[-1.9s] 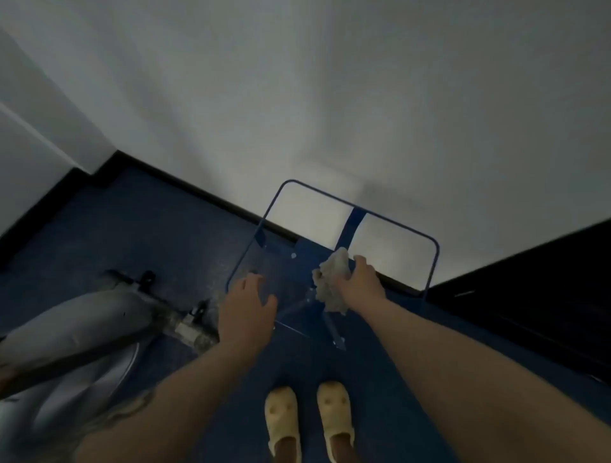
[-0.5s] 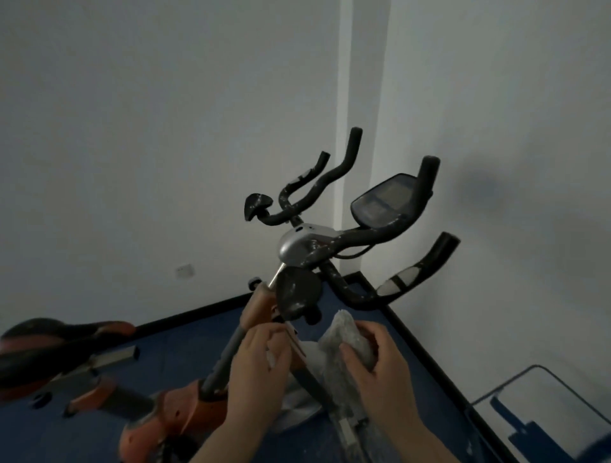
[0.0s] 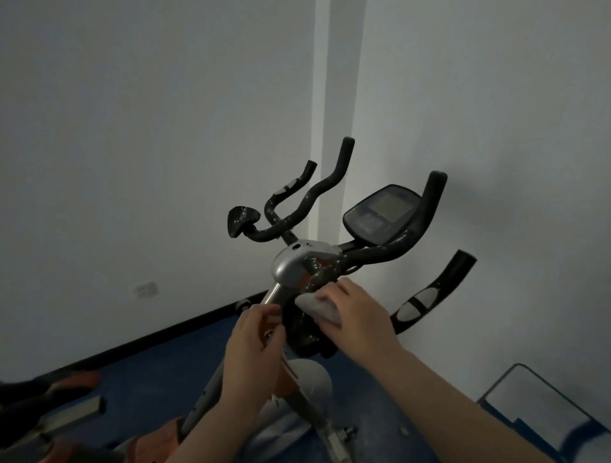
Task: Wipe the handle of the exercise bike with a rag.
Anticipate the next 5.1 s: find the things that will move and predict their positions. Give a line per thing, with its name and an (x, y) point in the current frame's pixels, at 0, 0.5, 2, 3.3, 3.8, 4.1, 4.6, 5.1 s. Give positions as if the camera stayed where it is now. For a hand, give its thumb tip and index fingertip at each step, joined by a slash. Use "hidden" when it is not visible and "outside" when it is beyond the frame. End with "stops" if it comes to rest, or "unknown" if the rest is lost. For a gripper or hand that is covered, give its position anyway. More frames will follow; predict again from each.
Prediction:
light grey rag: (318, 308) (314, 306) (304, 322) (291, 310) (294, 325) (321, 313) (338, 309) (409, 354)
left hand: (282, 325)/(286, 308) (281, 302)/(283, 284) (292, 295)/(300, 291) (278, 291)/(292, 297) (293, 301)/(297, 291) (296, 300)/(299, 290) (294, 300)/(298, 287) (363, 295)/(368, 278)
right hand: (313, 315)/(317, 295) (307, 308)/(314, 277) (301, 326)/(307, 319) (290, 312)/(296, 302) (287, 323)/(293, 313) (315, 313)/(316, 303) (326, 299)/(331, 296) (398, 306)/(401, 303)

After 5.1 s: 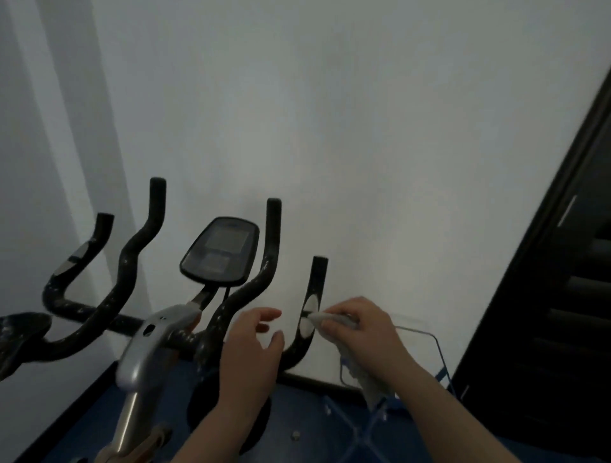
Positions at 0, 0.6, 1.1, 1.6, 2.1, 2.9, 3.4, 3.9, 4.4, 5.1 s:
light grey rag: (351, 353) (337, 249) (351, 264) (330, 310) (300, 376) (311, 365) (343, 296) (331, 276) (309, 317) (301, 333)
left hand: (280, 331)/(281, 312) (326, 298)/(318, 279) (324, 299)/(322, 282) (308, 315)/(307, 301) (277, 346)/(283, 331) (277, 348)/(284, 336) (318, 330)/(310, 305) (315, 332)/(308, 308) (252, 355)/(242, 344) (226, 356)/(213, 344)
right hand: (321, 321)/(322, 317) (317, 247)/(309, 244) (327, 248)/(320, 242) (326, 290)/(330, 286) (310, 353)/(315, 354) (314, 339)/(318, 340) (330, 281)/(330, 276) (322, 276)/(315, 276) (318, 319)/(309, 322) (301, 334)/(289, 333)

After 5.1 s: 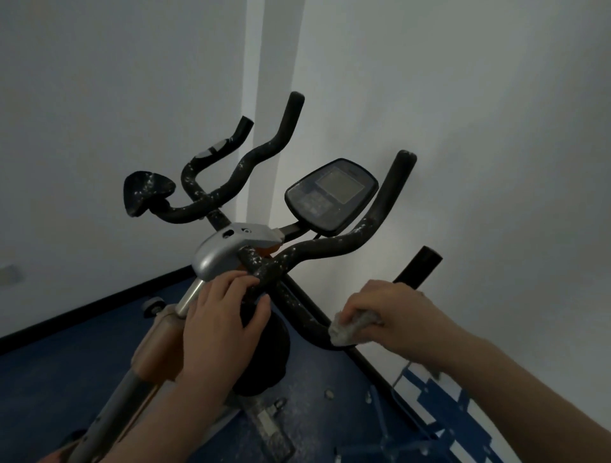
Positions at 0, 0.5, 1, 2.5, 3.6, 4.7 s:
light grey rag: (351, 328) (336, 322) (313, 315) (458, 256) (331, 328) (420, 217)
left hand: (264, 301)/(260, 281) (256, 292)/(254, 275) (257, 292)/(255, 273) (389, 325)/(381, 293) (266, 325)/(274, 304) (375, 231)/(375, 212)
right hand: (352, 329)/(338, 319) (318, 306)/(314, 296) (290, 289)/(290, 282) (420, 246)/(416, 242) (292, 305)/(297, 296) (395, 210)/(409, 206)

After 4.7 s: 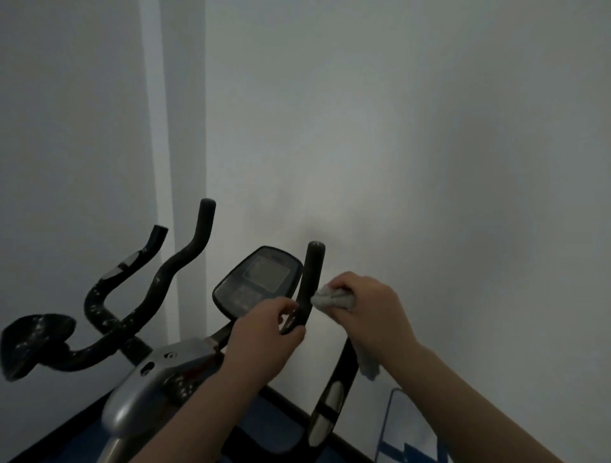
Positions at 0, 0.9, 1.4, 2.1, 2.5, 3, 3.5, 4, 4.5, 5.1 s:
light grey rag: (339, 304) (353, 251) (324, 283) (301, 349) (257, 378) (288, 354) (307, 250) (297, 288) (294, 294) (287, 319)
left hand: (304, 325)/(301, 304) (316, 267)/(309, 258) (308, 270)/(305, 263) (271, 334)/(277, 321) (243, 352)/(248, 341) (263, 344)/(265, 327) (274, 339)/(267, 331) (272, 340)/(268, 335) (269, 343)/(262, 326) (245, 358)/(243, 343)
right hand: (316, 303)/(328, 295) (318, 241)/(316, 232) (325, 253)/(331, 250) (306, 316)/(308, 321) (273, 351)/(280, 349) (282, 321)/(287, 308) (297, 252)/(298, 241) (293, 295)/(287, 281) (287, 297)/(286, 292) (275, 322)/(272, 315)

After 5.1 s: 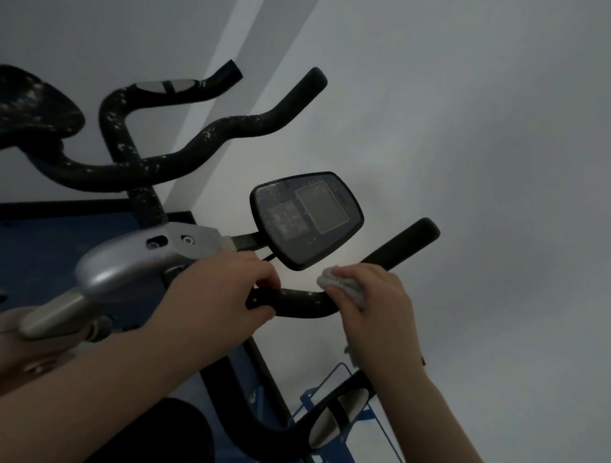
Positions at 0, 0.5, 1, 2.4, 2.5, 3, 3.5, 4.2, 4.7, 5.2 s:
light grey rag: (344, 290) (332, 302) (289, 327) (271, 302) (242, 303) (267, 338) (255, 360) (192, 337) (172, 342) (174, 353)
left hand: (277, 307)/(283, 288) (275, 311)/(279, 274) (224, 336)/(232, 308) (203, 343)/(196, 321) (206, 341)/(192, 322) (199, 401)/(172, 358) (196, 409)/(169, 358) (121, 357)/(144, 359) (85, 400)/(123, 400) (71, 412)/(118, 400)
right hand: (327, 284)/(328, 273) (312, 293)/(310, 287) (274, 312)/(269, 300) (249, 292)/(242, 268) (224, 311)/(217, 288) (247, 310)/(241, 284) (240, 355)/(238, 343) (182, 339)/(180, 316) (166, 340)/(145, 340) (149, 362)/(122, 364)

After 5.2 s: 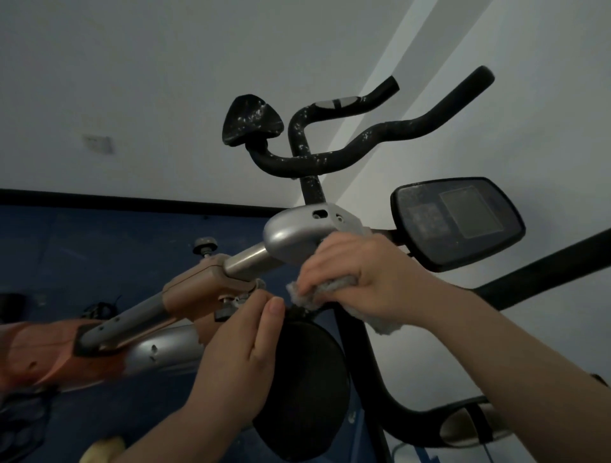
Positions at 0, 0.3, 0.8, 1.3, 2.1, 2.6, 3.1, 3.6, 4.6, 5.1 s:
light grey rag: (329, 294) (343, 298) (355, 300) (418, 303) (400, 317) outside outside outside (520, 266) (474, 277)
left hand: (271, 300)/(285, 320) (271, 302)/(284, 322) (268, 299)/(289, 321) (316, 298)/(319, 287) (356, 288)/(371, 273) (498, 283)/(491, 272) (492, 293)/(485, 289) (491, 289)/(481, 289) (478, 278)/(467, 272) (371, 288)/(383, 266)
right hand: (311, 295)/(295, 289) (340, 316)/(325, 306) (329, 305)/(323, 285) (399, 254)/(402, 234) (375, 267)/(375, 251) outside outside outside (504, 265)/(495, 257) (457, 275)/(443, 270)

